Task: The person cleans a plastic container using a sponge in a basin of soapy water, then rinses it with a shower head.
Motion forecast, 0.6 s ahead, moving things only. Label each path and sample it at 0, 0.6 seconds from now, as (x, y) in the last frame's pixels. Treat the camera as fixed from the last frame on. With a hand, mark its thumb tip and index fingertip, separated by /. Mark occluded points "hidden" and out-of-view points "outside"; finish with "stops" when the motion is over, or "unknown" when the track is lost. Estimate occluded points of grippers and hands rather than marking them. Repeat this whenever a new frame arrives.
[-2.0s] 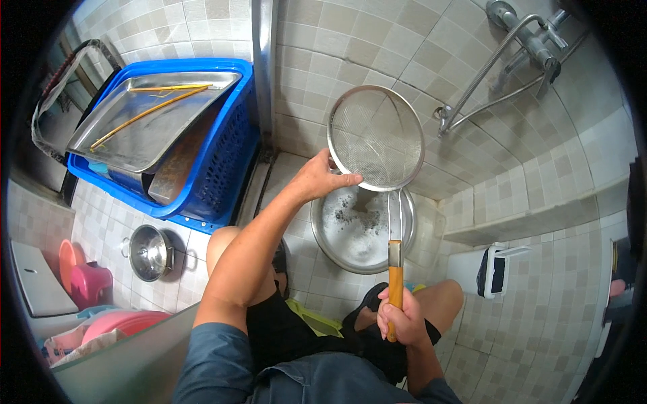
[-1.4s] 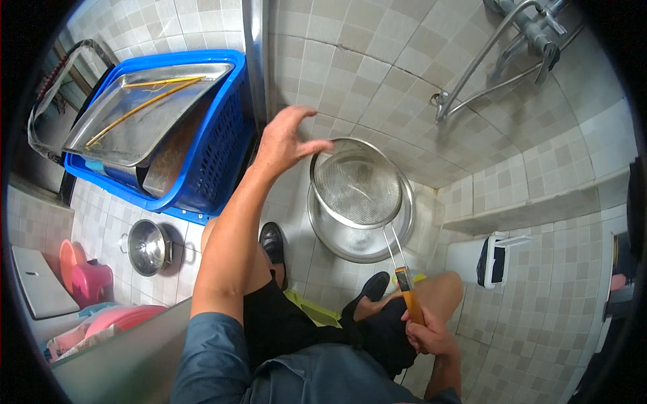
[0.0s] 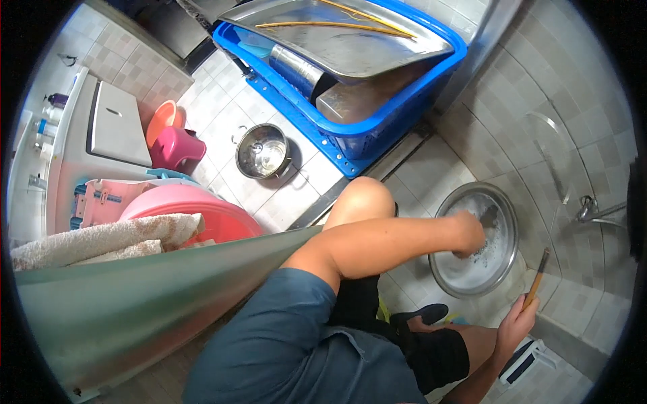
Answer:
mesh strainer with wooden handle: (556, 192) (546, 149)
right hand: (524, 300)/(524, 299) (521, 270)/(522, 268)

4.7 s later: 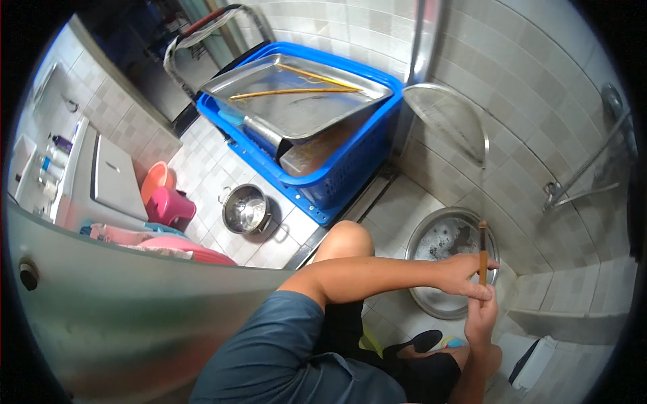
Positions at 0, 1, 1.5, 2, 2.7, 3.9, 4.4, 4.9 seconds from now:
mesh strainer with wooden handle: (473, 157) (221, 174) (369, 44) (435, 92) (421, 109) (418, 135) (453, 148) (242, 172)
blue cart with basket of dishes: (301, 123) (301, 123) (301, 123) (300, 120) (283, 113) (281, 125) stops
left hand: (486, 293)/(492, 264) (474, 268)/(478, 267) (404, 142)/(410, 159) (332, 136)/(360, 136) (308, 124)/(330, 125) (424, 208)/(420, 205) (438, 214)/(433, 201) (442, 267)/(442, 231)
right hand: (475, 294)/(475, 287) (321, 226)/(329, 216) (457, 211)/(460, 202) (477, 271)/(478, 265) (457, 263)/(458, 257) (452, 256)/(456, 264) (466, 270)/(466, 276) (366, 197)/(373, 191)

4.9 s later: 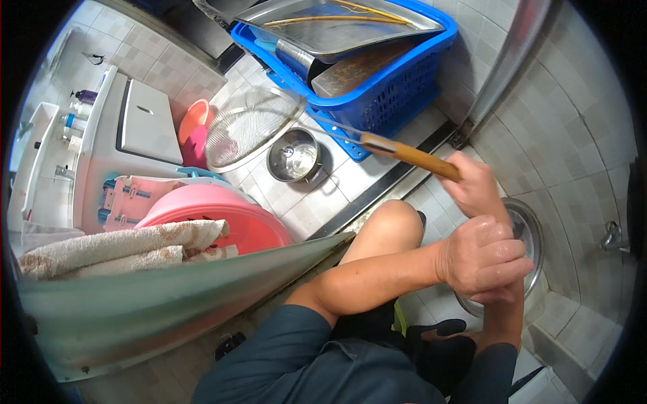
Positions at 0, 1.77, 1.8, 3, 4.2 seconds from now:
mesh strainer with wooden handle: (288, 121) (296, 148) (297, 148) (290, 149) (291, 154)
left hand: (509, 301)/(525, 260) (477, 208)/(472, 193) (478, 209)/(472, 192) (477, 214)/(470, 195) (494, 210)/(488, 191)
right hand: (440, 175)/(448, 170) (359, 197)/(362, 190) (359, 197)/(362, 190) (341, 204)/(348, 200) (398, 198)/(401, 197)

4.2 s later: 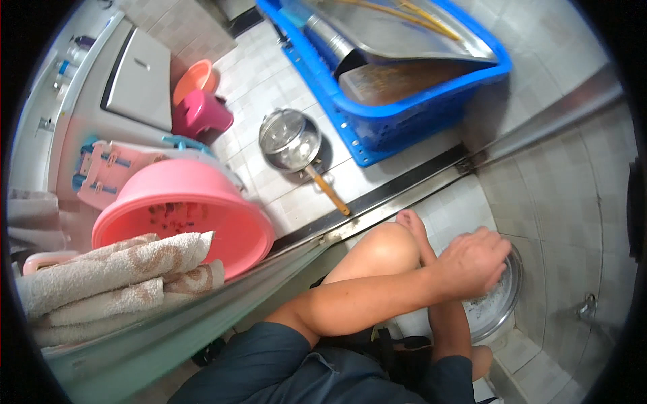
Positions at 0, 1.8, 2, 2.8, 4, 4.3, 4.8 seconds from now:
clear plastic container: hidden (498, 373) (498, 373) (498, 373) (481, 321) (504, 351) (504, 315)
left hand: (496, 269)/(496, 251) (327, 9)/(333, 16) (312, 4)/outside (505, 272)/(502, 263) (494, 278)/(495, 264) (499, 292)/(501, 278) (504, 289)/(505, 273)
right hand: (395, 217)/(397, 215) (445, 343)/(448, 338) (489, 349)/(490, 348) (499, 375)/(495, 375) (459, 335)/(454, 336) (471, 371)/(471, 374) (488, 345)/(494, 345)

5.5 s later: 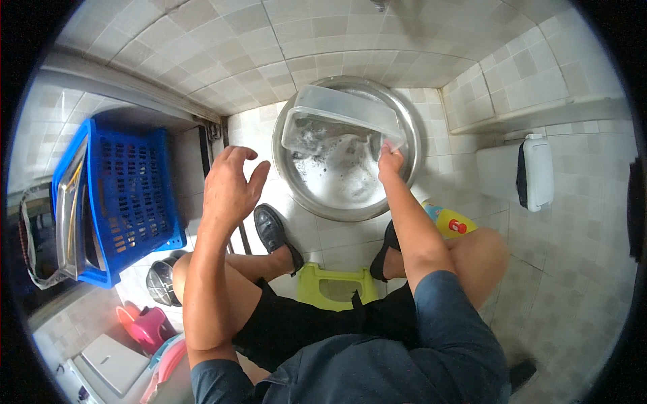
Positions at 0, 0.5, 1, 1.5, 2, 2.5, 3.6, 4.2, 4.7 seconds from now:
clear plastic container: (342, 123) (349, 125) (345, 150) (344, 136) (344, 136) (347, 138) (360, 154) (349, 157) (356, 155)
yellow sponge: hidden (345, 187) hidden hidden hidden (349, 203) (339, 136) (336, 199) (351, 203)
left hand: (264, 166)/(253, 158) (283, 166)/(271, 158) (312, 186)/(297, 176) (330, 165)/(328, 167) (329, 165)/(331, 165) (327, 162)/(326, 153) (336, 183)/(335, 169) (321, 166)/(317, 162) (323, 161)/(319, 153)
right hand: (385, 145)/(385, 142) (372, 165)/(370, 166) (373, 184)/(369, 186) (377, 183)/(370, 180) (335, 206)/(338, 200) (359, 200)/(365, 204) (330, 151)/(326, 136) (332, 204)/(331, 206) (338, 217)/(349, 207)

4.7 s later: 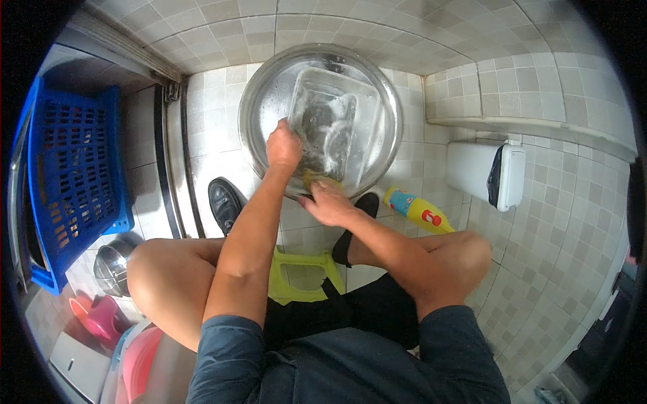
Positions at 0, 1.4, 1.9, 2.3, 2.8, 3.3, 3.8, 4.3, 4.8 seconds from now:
clear plastic container: (332, 131) (308, 131) (303, 126) (294, 123) (298, 123) (309, 122) (323, 125) (319, 137) (329, 138)
yellow sponge: (317, 183) (337, 149) (310, 141) (323, 146) (295, 142) (277, 145) (328, 111) (321, 100) (262, 125)
left hand: (291, 134)/(287, 124) (276, 162)/(257, 144) (271, 162)/(243, 138) (268, 162)/(229, 134) (265, 164)/(235, 139) (279, 153)/(249, 116) (290, 161)/(261, 124) (284, 164)/(258, 138) (282, 151)/(266, 136)
right hand: (303, 198)/(314, 186) (310, 162)/(317, 155) (302, 156)/(301, 151) (297, 153)/(308, 157) (278, 162)/(279, 155) (267, 167)/(261, 156) (302, 126)/(311, 109) (307, 108)/(316, 92) (266, 119)/(254, 111)

